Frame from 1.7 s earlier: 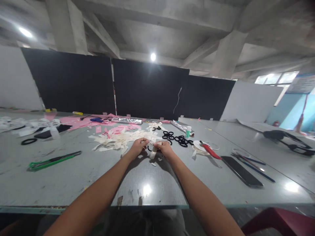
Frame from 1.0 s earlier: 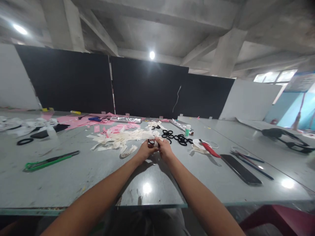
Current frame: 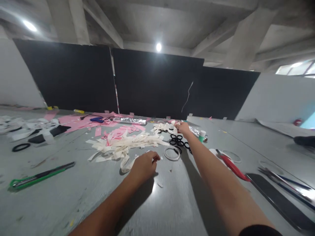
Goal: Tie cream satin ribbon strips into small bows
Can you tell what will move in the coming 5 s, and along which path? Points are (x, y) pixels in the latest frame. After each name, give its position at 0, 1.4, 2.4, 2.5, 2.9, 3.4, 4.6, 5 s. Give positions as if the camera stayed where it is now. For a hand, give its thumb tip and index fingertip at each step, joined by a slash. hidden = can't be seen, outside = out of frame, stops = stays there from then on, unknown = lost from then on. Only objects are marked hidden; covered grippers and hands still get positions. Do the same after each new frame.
red utility knife: (232, 167) (232, 167) (232, 167) (232, 167) (232, 167) (232, 167) (233, 160) (203, 215)
cream satin ribbon strip: hidden (142, 147) (160, 150) (161, 150) (159, 150) (164, 156) (160, 184) (123, 195)
left hand: (153, 162)/(160, 160) (163, 174)/(169, 173) (152, 151)/(151, 148) (151, 150)/(150, 149) (148, 152)/(149, 153) (163, 163)/(162, 146) (155, 182)/(158, 182) (158, 203)/(156, 201)
right hand: (174, 125)/(174, 125) (143, 149)/(147, 151) (170, 148)/(174, 153) (173, 146)/(176, 150) (173, 147)/(171, 148) (168, 152)/(163, 148) (235, 163)/(233, 158) (204, 221)/(194, 195)

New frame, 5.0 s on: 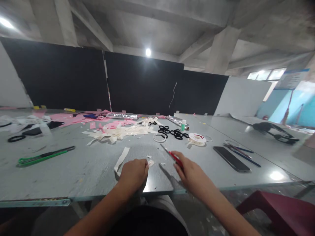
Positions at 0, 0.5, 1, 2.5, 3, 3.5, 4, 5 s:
red utility knife: (175, 159) (160, 174) (160, 176) (178, 150) (192, 156) stops
cream satin ribbon strip: (121, 162) (116, 167) (115, 168) (142, 144) (142, 128) (141, 135) (148, 135) (158, 130)
left hand: (148, 165)/(146, 166) (148, 168)/(146, 170) (149, 169)/(150, 165) (143, 146)/(144, 139) (146, 119)/(145, 115) (148, 122)/(148, 124) (152, 130)/(148, 138) (144, 133)/(144, 137)
right hand: (176, 164)/(172, 152) (169, 187)/(161, 169) (173, 194)/(163, 172) (176, 148)/(179, 141) (166, 158)/(166, 160) unknown

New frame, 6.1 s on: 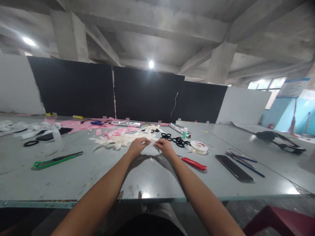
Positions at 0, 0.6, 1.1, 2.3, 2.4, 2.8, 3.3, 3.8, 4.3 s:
right hand: (154, 144)/(155, 145) (166, 135)/(167, 140) (174, 135)/(173, 141) (167, 135)/(168, 144) (168, 136)/(166, 142) (163, 142)/(161, 143) (169, 135)/(166, 139) (178, 133)/(177, 130) (180, 131)/(180, 131)

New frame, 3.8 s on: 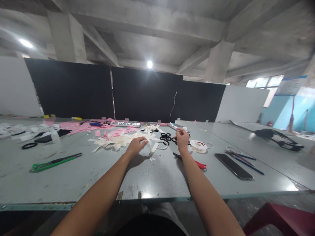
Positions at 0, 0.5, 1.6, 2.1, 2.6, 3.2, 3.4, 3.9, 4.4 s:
cream satin ribbon strip: (153, 146) (153, 146) (153, 147) (153, 146) (153, 146) (154, 146) (150, 144) (152, 137) (155, 141)
left hand: (147, 142)/(147, 143) (147, 141)/(147, 143) (148, 141)/(148, 143) (148, 142)/(148, 143) (148, 142)/(148, 143) (150, 142)/(150, 144) (151, 142)/(151, 144) (138, 132)/(136, 136) (152, 139)/(154, 136)
right hand: (177, 133)/(176, 129) (179, 130)/(179, 130) (180, 133)/(182, 131) (180, 133)/(182, 132) (182, 132)/(184, 130) (158, 141)/(158, 134) (150, 146)/(150, 139) (170, 132)/(172, 138) (163, 138)/(167, 141)

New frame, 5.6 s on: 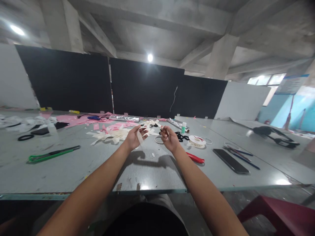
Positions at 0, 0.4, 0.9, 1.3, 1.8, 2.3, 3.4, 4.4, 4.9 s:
cream satin ribbon strip: (149, 133) (150, 134) (148, 141) (151, 133) (151, 131) (151, 132) (152, 137) (151, 134) (152, 133)
left hand: (141, 126)/(142, 129) (139, 126)/(139, 130) (139, 125)/(139, 129) (145, 129)/(145, 133) (146, 129)/(146, 131) (145, 127)/(145, 130) (152, 138)/(153, 131) (150, 134)/(150, 131) (151, 133)/(151, 133)
right hand: (167, 126)/(165, 128) (159, 129)/(158, 134) (150, 138)/(152, 143) (160, 129)/(157, 131) (156, 131)/(156, 128) (157, 130)/(155, 131) (151, 136)/(153, 138) (154, 134)/(153, 136) (155, 132)/(155, 136)

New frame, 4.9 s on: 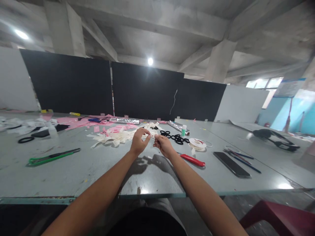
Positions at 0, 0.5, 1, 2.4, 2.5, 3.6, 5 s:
cream satin ribbon strip: (152, 136) (153, 135) (150, 138) (153, 138) (154, 140) (151, 141) (145, 147)
left hand: (151, 136)/(151, 136) (152, 137)/(152, 135) (150, 135)/(150, 136) (154, 141)/(153, 141) (155, 143)/(154, 142) (149, 132)/(155, 133) (143, 129)/(146, 131)
right hand: (155, 135)/(156, 139) (155, 135)/(156, 139) (151, 139)/(154, 144) (158, 137)/(154, 133) (156, 136)/(152, 137) (160, 133)/(163, 139) (156, 134)/(152, 138)

